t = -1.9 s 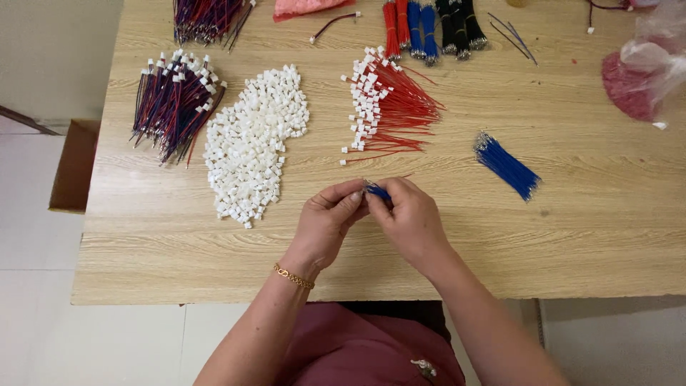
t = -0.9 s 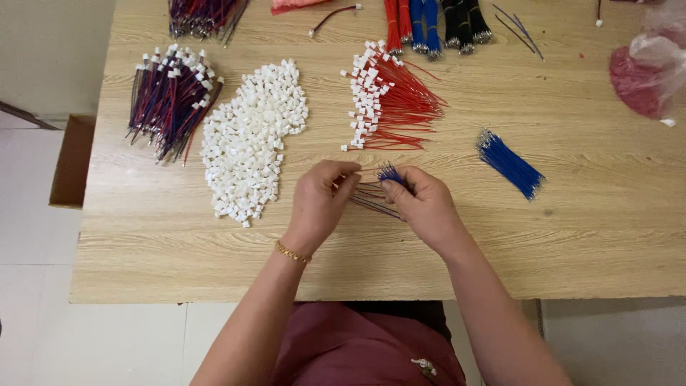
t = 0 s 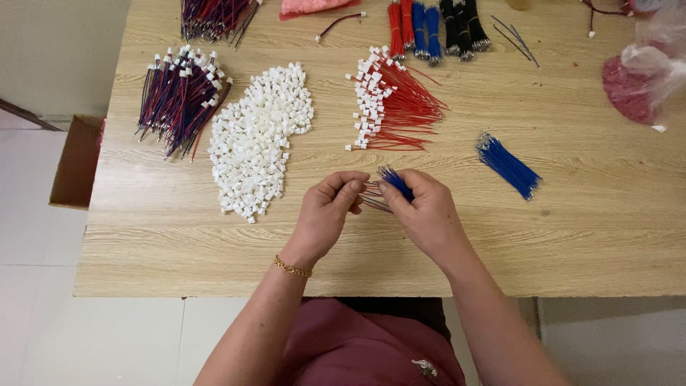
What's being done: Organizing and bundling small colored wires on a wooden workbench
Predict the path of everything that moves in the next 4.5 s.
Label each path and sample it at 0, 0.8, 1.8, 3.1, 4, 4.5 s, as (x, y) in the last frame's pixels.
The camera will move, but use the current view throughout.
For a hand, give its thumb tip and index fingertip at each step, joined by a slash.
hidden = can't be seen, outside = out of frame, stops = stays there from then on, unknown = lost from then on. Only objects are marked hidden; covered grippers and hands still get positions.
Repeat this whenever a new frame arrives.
small bunch of blue wires: (398, 184) (389, 184) (389, 180) (403, 183) (431, 154) (410, 162)
red wire with white connector: (373, 183) (371, 186) (373, 184) (387, 185) (387, 176) (387, 176)
left hand: (357, 183)/(366, 178) (359, 181)/(370, 179) (364, 180)/(371, 180) (380, 180)/(386, 179) (362, 178)/(362, 175) (367, 147)/(367, 139)
right hand: (381, 185)/(383, 183) (377, 189)/(384, 189) (383, 186)/(391, 188) (395, 190)/(404, 191) (418, 159)/(409, 164) (409, 169)/(406, 174)

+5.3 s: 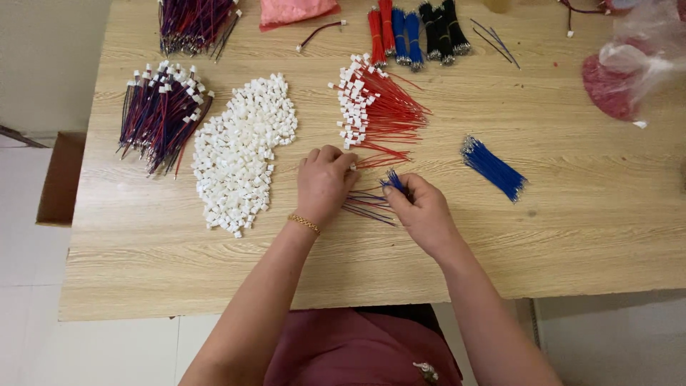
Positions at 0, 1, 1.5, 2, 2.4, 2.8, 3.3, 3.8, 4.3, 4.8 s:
small bunch of blue wires: (396, 182) (398, 187) (392, 201) (396, 209) (397, 207) (392, 206) (383, 194) (382, 191) (384, 183) (387, 194)
red wire with white connector: (379, 162) (370, 161) (365, 199) (375, 219) (370, 215) (368, 212) (365, 200) (366, 196) stops
left hand: (355, 174)/(353, 160) (345, 164)/(350, 152) (356, 201)/(359, 185) (366, 210)/(370, 203) (352, 203)/(361, 193) (355, 207)/(358, 190) (355, 199)/(357, 183) (357, 194)/(360, 181) (355, 192)/(355, 181) (361, 190)/(364, 186)
right hand: (387, 190)/(387, 188) (385, 194)/(387, 194) (375, 204)/(377, 198) (378, 214)/(378, 210) (378, 207)/(380, 206) (375, 209)/(379, 207) (371, 198)/(379, 198) (371, 191)/(375, 192) (377, 184)/(374, 191) (375, 193)/(374, 196)

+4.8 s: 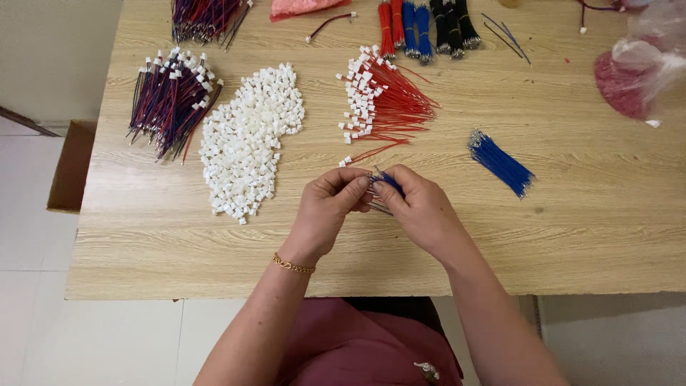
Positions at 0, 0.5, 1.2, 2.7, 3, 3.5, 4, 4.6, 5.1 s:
small bunch of blue wires: (391, 182) (404, 179) (397, 183) (416, 158) (406, 158) (398, 166) (399, 177) (391, 179) (391, 179)
red wire with white connector: (374, 149) (374, 149) (374, 149) (374, 149) (376, 151) (374, 155) (396, 160) (402, 163) (401, 170)
left hand: (365, 179)/(368, 175) (362, 184)/(364, 170) (356, 179)/(364, 170) (356, 184)/(353, 176) (353, 162)/(346, 150) (354, 160)/(354, 151) (367, 174)/(369, 168) (360, 176)/(363, 172) (361, 180)/(365, 175)
right hand: (379, 181)/(378, 184) (382, 184)/(386, 179) (379, 185)/(384, 182) (405, 159)/(396, 166) (400, 160)/(396, 166) (381, 168)/(383, 164) (379, 178)/(379, 171) (376, 181)/(373, 182) (375, 181)/(375, 180)

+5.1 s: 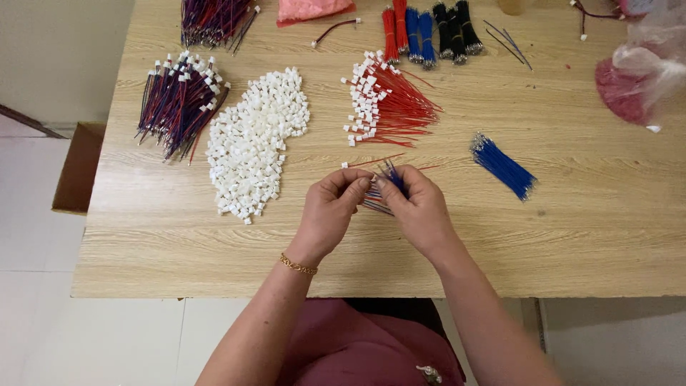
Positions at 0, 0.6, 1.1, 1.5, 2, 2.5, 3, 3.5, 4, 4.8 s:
small bunch of blue wires: (396, 180) (395, 179) (397, 183) (388, 184) (400, 161) (382, 172) (397, 183) (402, 181) (396, 178) (396, 182)
red wire with white connector: (405, 172) (371, 184) (375, 187) (371, 186) (378, 181) hidden hidden hidden hidden hidden
red wire with white connector: (374, 161) (374, 161) (374, 161) (374, 161) (374, 160) (374, 165) (377, 180) (382, 179) (374, 183) (374, 186)
left hand: (366, 181)/(369, 176) (360, 182)/(364, 173) (364, 186)/(369, 178) (366, 186)/(371, 178) (352, 173)/(348, 161) (363, 175)/(365, 165) (368, 185)/(369, 180) (368, 187)/(366, 176) (363, 186)/(366, 173) (368, 190)/(370, 179)
right hand: (379, 183)/(379, 181) (379, 181)/(385, 181) (381, 186)/(388, 184) (379, 183)/(382, 183) (398, 164)/(394, 165) (380, 177)/(380, 175) (379, 185)/(381, 181) (380, 187)/(384, 181) (385, 183)/(386, 176) (379, 190)/(385, 184)

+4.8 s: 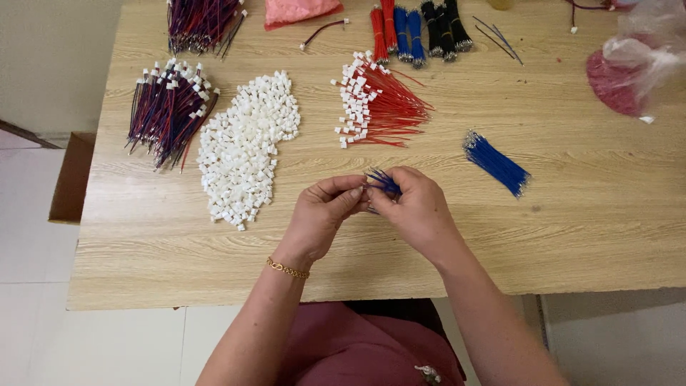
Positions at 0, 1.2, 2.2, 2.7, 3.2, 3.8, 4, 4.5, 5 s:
small bunch of blue wires: (387, 183) (408, 151) (389, 179) (385, 177) (380, 177) (397, 150) (387, 156) (379, 168) (385, 179)
red wire with white connector: hidden (374, 142) (363, 183) (364, 183) (363, 181) (375, 173) hidden hidden hidden
red wire with white connector: hidden hidden hidden hidden hidden (378, 144) (379, 143) (367, 165) (368, 179)
left hand: (360, 192)/(362, 181) (348, 151)/(349, 143) (351, 177)/(362, 171) (353, 179)/(362, 174) (360, 177)/(366, 172) (357, 148)/(359, 141) (356, 149)/(358, 145) (355, 167)/(363, 159) (359, 177)/(365, 172)
right hand: (371, 192)/(377, 185) (394, 153)/(392, 145) (371, 183)/(377, 180) (371, 185)/(377, 184) (367, 179)/(371, 177) (400, 154)/(396, 153) (388, 163)/(385, 156) (381, 171)/(376, 168) (383, 178)/(379, 175)

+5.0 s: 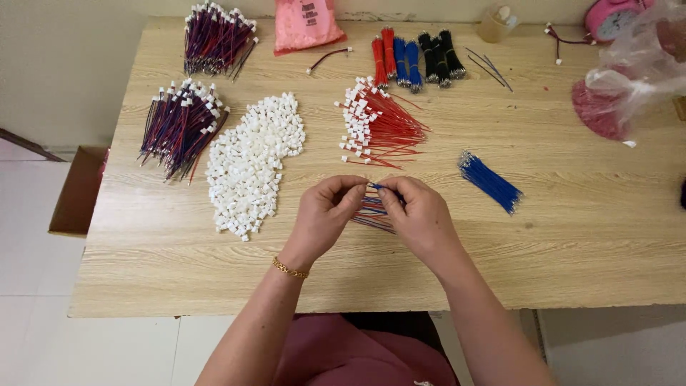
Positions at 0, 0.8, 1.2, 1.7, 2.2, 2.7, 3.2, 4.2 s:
small bunch of blue wires: (386, 191) (392, 191) (393, 189) (389, 187) (404, 171) (394, 172) (387, 179) (392, 190)
red wire with white connector: hidden hidden hidden hidden (372, 160) (383, 158) (376, 170) (374, 186)
left hand: (362, 189)/(367, 185) (355, 191)/(366, 183) (359, 192)/(368, 184) (362, 193)/(371, 184) (355, 187)/(361, 179) (374, 166)/(369, 157) (367, 178)/(368, 168) (366, 189)/(369, 186)
right hand: (384, 190)/(380, 188) (377, 192)/(380, 189) (379, 191)/(382, 189) (376, 189)/(382, 189) (396, 174)/(390, 178) (397, 176)/(394, 176) (383, 180)/(382, 179) (376, 190)/(377, 188)

